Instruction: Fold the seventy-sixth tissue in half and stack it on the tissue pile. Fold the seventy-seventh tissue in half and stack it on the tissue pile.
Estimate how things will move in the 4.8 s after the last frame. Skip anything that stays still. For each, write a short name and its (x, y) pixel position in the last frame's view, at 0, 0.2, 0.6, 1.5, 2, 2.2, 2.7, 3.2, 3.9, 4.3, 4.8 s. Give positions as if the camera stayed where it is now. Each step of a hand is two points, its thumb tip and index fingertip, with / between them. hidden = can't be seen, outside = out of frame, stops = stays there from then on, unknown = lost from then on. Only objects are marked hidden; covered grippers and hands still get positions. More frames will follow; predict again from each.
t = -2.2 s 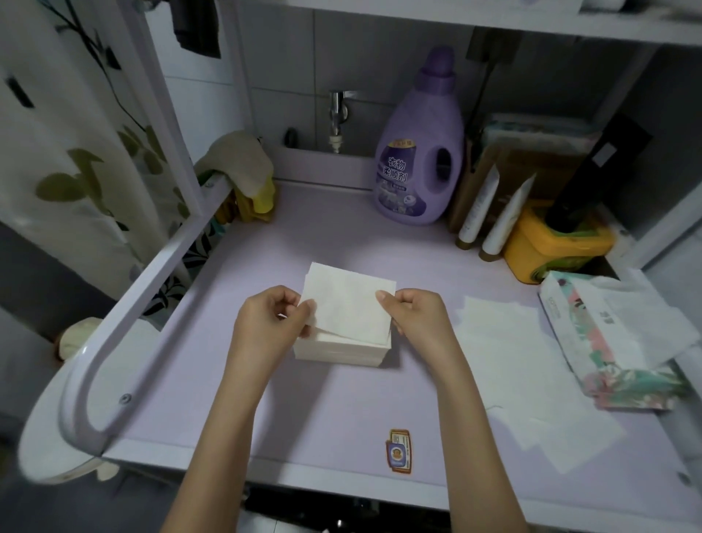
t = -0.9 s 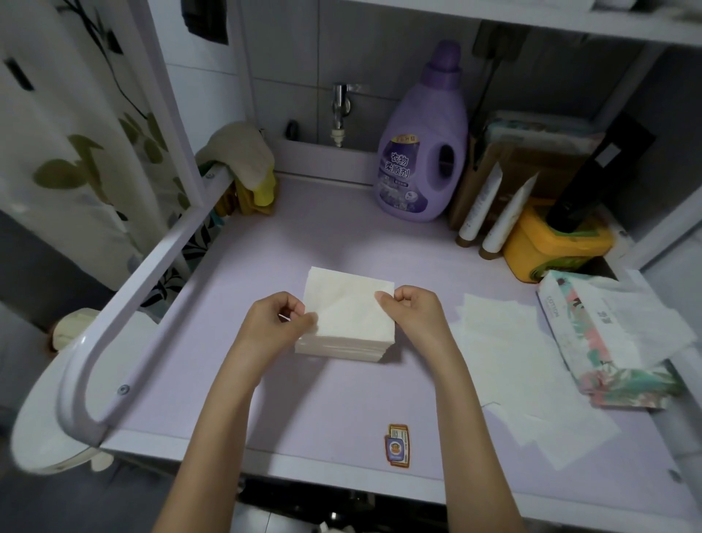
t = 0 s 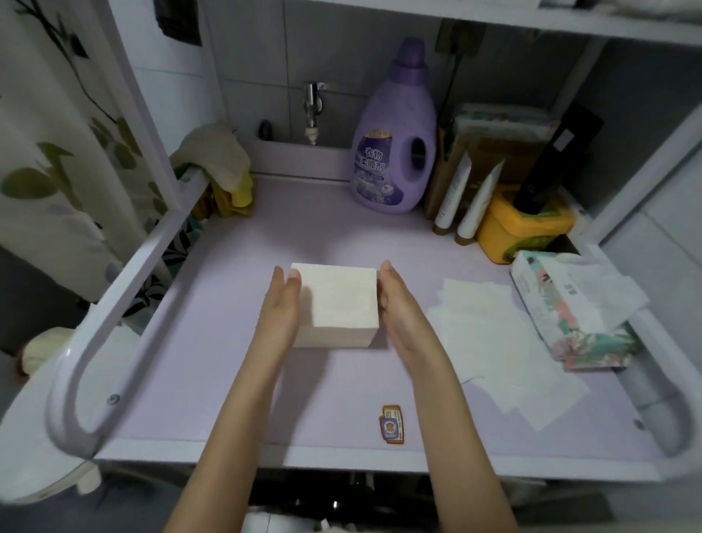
loose spread of white tissues: (500, 347) (500, 347) (500, 347) (503, 350) (480, 363) (481, 373) stops
white tissue: hidden hidden hidden hidden hidden (457, 355) (457, 355) (472, 356) (508, 355) (484, 364) (407, 347)
left hand: (291, 269)/(281, 261) (315, 265)/(290, 230) (379, 296)/(388, 282) (394, 305)/(410, 303) (390, 309)/(410, 304) (418, 330)/(435, 334) (429, 375)/(435, 376) (441, 358)/(441, 348) (459, 343)/(431, 317) (436, 332)/(448, 269) (341, 298)/(353, 252)
right hand: (375, 251)/(369, 262) (410, 307)/(433, 273) (451, 361)/(455, 336) (451, 369)/(456, 336) (450, 386)/(450, 384) (474, 355)/(493, 341) (479, 348)/(488, 347) (495, 349)/(497, 349) (523, 349)/(532, 354) (500, 345)/(493, 313) (449, 326)/(427, 324)

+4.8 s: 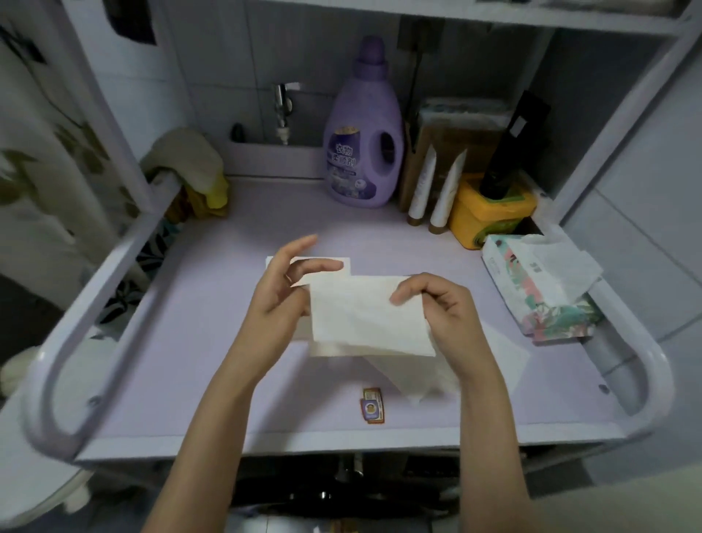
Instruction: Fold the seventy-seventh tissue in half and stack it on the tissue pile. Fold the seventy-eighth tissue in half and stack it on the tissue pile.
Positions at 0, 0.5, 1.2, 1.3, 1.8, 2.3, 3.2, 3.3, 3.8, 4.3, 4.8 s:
white tissue: (367, 315) (318, 310) (301, 264) (298, 271) stops
white tissue: hidden hidden (439, 326) (439, 326) (439, 326) (439, 326) (439, 326) (438, 331) (447, 319) (411, 320) (341, 316)
left hand: (313, 284)/(322, 239) (297, 289)/(295, 293) (269, 282)/(266, 277) (267, 287)/(263, 282) (269, 293)/(263, 284) (265, 282)/(244, 265) (344, 283)/(340, 255) (360, 294)/(369, 276) (406, 310)/(399, 310) (377, 304)/(387, 273) (295, 264)/(310, 265)
right hand: (419, 305)/(396, 303) (373, 278)/(347, 272) (341, 265)/(356, 294) (339, 272)/(355, 299) (339, 283)/(355, 300) (350, 262)/(354, 265) (449, 330)/(478, 325) (453, 332)/(471, 327) (458, 300)/(453, 279) (438, 299)/(431, 282) (409, 305)/(368, 307)

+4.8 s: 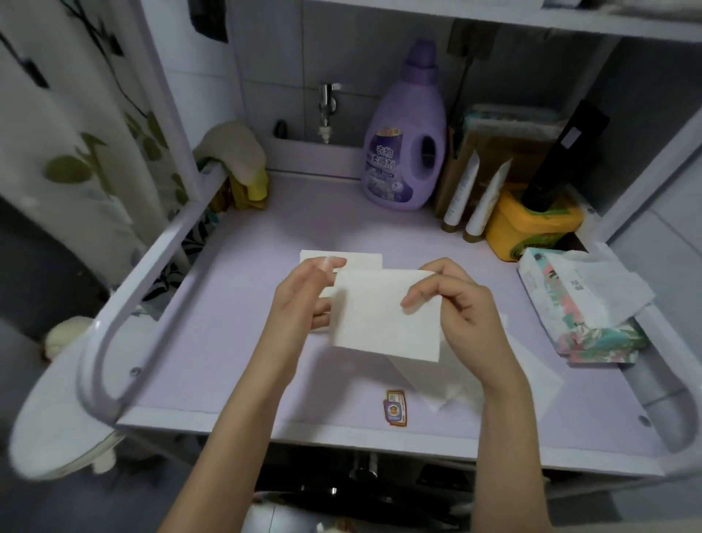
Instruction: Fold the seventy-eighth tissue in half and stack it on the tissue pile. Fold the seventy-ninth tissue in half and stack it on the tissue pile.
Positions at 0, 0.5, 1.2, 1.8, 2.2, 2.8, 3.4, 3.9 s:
stack of folded white tissues: (335, 266) (335, 266) (335, 266) (335, 266) (335, 266) (338, 286) (316, 306) (319, 306)
white tissue: (386, 313) (344, 297) (343, 269) (341, 278) (341, 281) (342, 280) (316, 296) (321, 294)
left hand: (336, 260)/(348, 262) (311, 267)/(316, 270) (310, 273)/(302, 261) (308, 282)/(302, 266) (308, 287)/(291, 261) (294, 250)/(322, 261) (265, 269)/(303, 273) (289, 281)/(300, 287)
right hand: (444, 310)/(404, 308) (400, 281)/(370, 265) (376, 265)/(389, 291) (370, 275)/(382, 296) (370, 279)/(381, 288) (381, 257)/(356, 268) (340, 299)/(346, 310) (343, 269)/(313, 288)

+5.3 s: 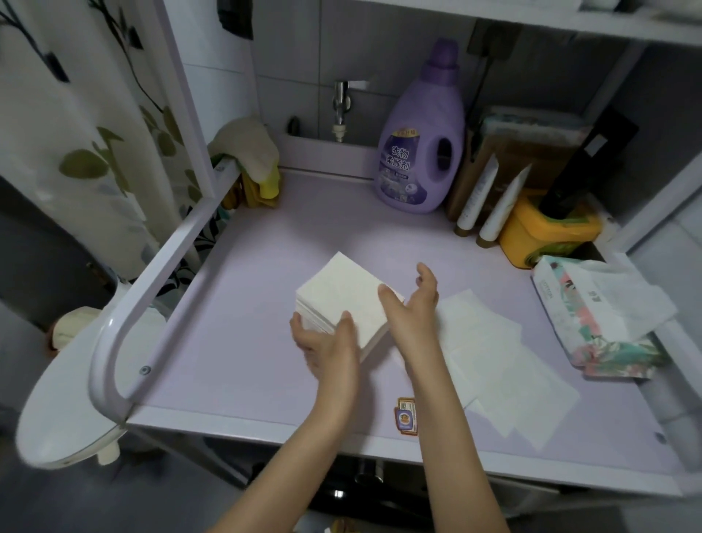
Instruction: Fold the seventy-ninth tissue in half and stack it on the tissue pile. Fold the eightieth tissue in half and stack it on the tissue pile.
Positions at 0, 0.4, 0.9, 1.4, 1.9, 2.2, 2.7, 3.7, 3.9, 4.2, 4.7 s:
white tissue: (347, 297) (346, 296) (363, 280) (363, 280) (363, 280) (363, 280) (363, 280) (363, 280) (363, 280) (363, 280) hidden
white tissue: hidden (453, 350) (453, 350) (464, 352) (506, 372) (507, 377) (469, 373) (391, 311) (379, 303) (368, 297) (373, 274)
left hand: (346, 304)/(292, 312) (282, 270)/(327, 276) (333, 289)/(303, 250) (442, 343)/(456, 345) (475, 351)/(474, 311) (485, 358)/(471, 338) (438, 339)/(438, 347) (367, 289)/(370, 288) (355, 282)/(355, 281) (346, 275)/(347, 273) (353, 278)/(349, 263)
right hand: (383, 288)/(417, 260) (372, 297)/(381, 288) (434, 305)/(437, 299) (464, 351)/(469, 351) (516, 342)/(517, 358) (527, 346)/(524, 355) (474, 343)/(478, 322) (423, 300)/(426, 271) (406, 286)/(407, 264) (402, 275)/(401, 264) (419, 253)/(415, 254)

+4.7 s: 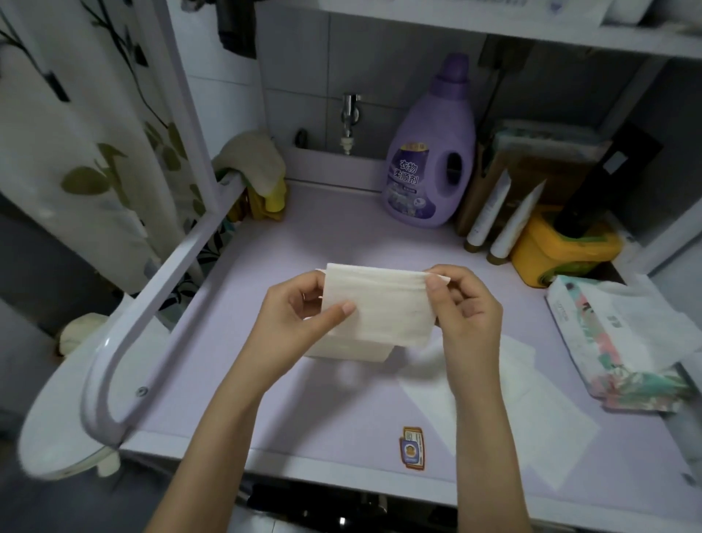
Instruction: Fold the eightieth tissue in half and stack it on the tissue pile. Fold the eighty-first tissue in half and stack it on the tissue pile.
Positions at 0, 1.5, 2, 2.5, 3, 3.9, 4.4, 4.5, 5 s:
stack of folded white tissues: (349, 346) (349, 346) (349, 315) (353, 315) (358, 320) (355, 327) stops
white tissue: (378, 306) (352, 304) (356, 309) stops
white tissue: hidden (483, 373) (483, 373) (483, 373) (483, 373) (471, 388) (495, 386) (501, 395) (449, 374)
left hand: (357, 304)/(354, 287) (323, 299)/(312, 281) (311, 286)/(306, 270) (355, 343)/(324, 253) (356, 339)/(346, 258) (446, 388)/(457, 355) (470, 356)/(482, 347) (469, 357)/(495, 357) (434, 331)/(462, 326)
right hand: (427, 278)/(423, 280) (386, 301)/(394, 319) (398, 293)/(403, 280) (398, 292)/(400, 258) (389, 298)/(392, 269) (505, 371)/(506, 370) (542, 368)/(542, 356) (549, 366)/(543, 358) (489, 356)/(493, 350)

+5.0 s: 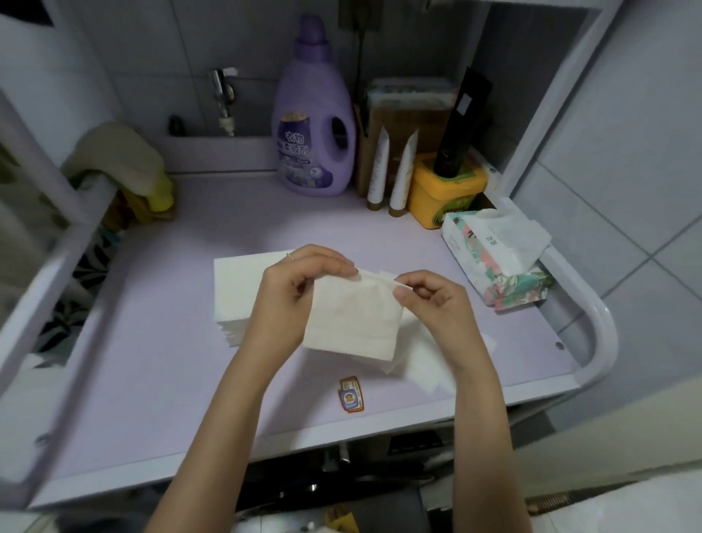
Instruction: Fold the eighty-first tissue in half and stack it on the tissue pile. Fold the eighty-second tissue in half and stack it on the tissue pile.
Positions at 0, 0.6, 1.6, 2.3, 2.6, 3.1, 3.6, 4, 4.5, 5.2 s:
white tissue: (354, 315) (259, 274) (235, 271) (237, 277) stops
white tissue: hidden hidden (366, 299) (366, 299) (366, 299) (366, 299) (366, 299) (385, 319) (376, 277) (310, 295)
left hand: (336, 283)/(356, 270) (245, 264)/(246, 257) (227, 286)/(212, 273) (250, 282)/(232, 248) (285, 321)/(235, 242) (289, 314)/(248, 245) (288, 298)/(262, 253) (332, 301)/(334, 280) (364, 340)/(374, 283) (323, 283)/(332, 274)
right hand: (392, 292)/(393, 286) (312, 273)/(314, 280) (297, 271)/(311, 290) (311, 262)/(312, 253) (305, 260)/(313, 243) (291, 262)/(306, 234) (353, 283)/(358, 257) (406, 325)/(422, 317) (406, 284)/(403, 276) (380, 284)/(376, 251)

